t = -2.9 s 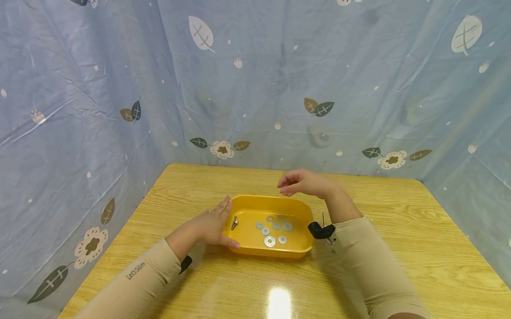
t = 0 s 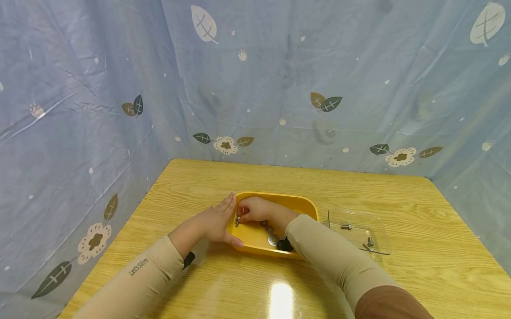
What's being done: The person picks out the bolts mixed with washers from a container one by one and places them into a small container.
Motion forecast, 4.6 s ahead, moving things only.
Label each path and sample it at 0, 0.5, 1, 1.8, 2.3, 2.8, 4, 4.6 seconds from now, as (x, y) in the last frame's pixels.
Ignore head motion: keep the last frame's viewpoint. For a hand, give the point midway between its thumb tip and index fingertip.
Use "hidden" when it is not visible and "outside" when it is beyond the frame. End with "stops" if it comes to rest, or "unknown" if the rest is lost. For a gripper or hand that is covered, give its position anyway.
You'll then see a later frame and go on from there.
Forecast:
thick silver bolt: (238, 219) (239, 218) (239, 219) (239, 219) (241, 217) (247, 215) (338, 199) (347, 210)
right hand: (241, 221) (241, 219) (241, 225) (240, 226) (241, 226) (249, 219) (343, 204) (351, 215)

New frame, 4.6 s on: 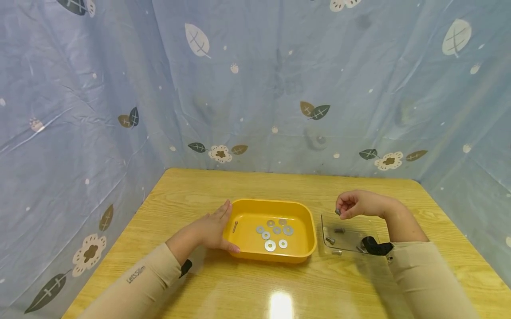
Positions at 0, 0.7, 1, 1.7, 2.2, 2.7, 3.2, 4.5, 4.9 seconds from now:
thick silver bolt: (338, 212) (341, 219) (340, 220) (340, 219) (333, 233) stops
right hand: (342, 217) (345, 223) (345, 224) (344, 223) (344, 220) (328, 198) (284, 193) (244, 220) (240, 223)

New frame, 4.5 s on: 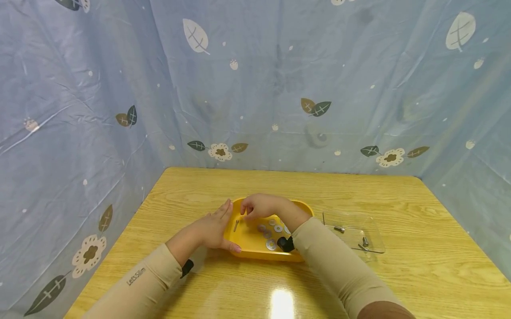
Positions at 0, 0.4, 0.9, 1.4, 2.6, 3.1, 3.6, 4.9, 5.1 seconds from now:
thin silver bolt: (236, 226) (236, 226) (236, 226) (236, 226) hidden (243, 222) (267, 201) (351, 215) (349, 215)
right hand: (245, 220) (241, 222) (238, 226) (236, 228) (241, 230) (245, 225) (270, 207) (355, 220) (353, 220)

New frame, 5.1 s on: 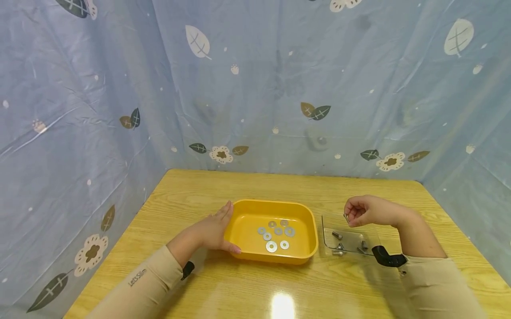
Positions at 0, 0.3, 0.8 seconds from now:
thin silver bolt: (347, 217) (347, 222) (345, 229)
right hand: (351, 223) (351, 227) (348, 232)

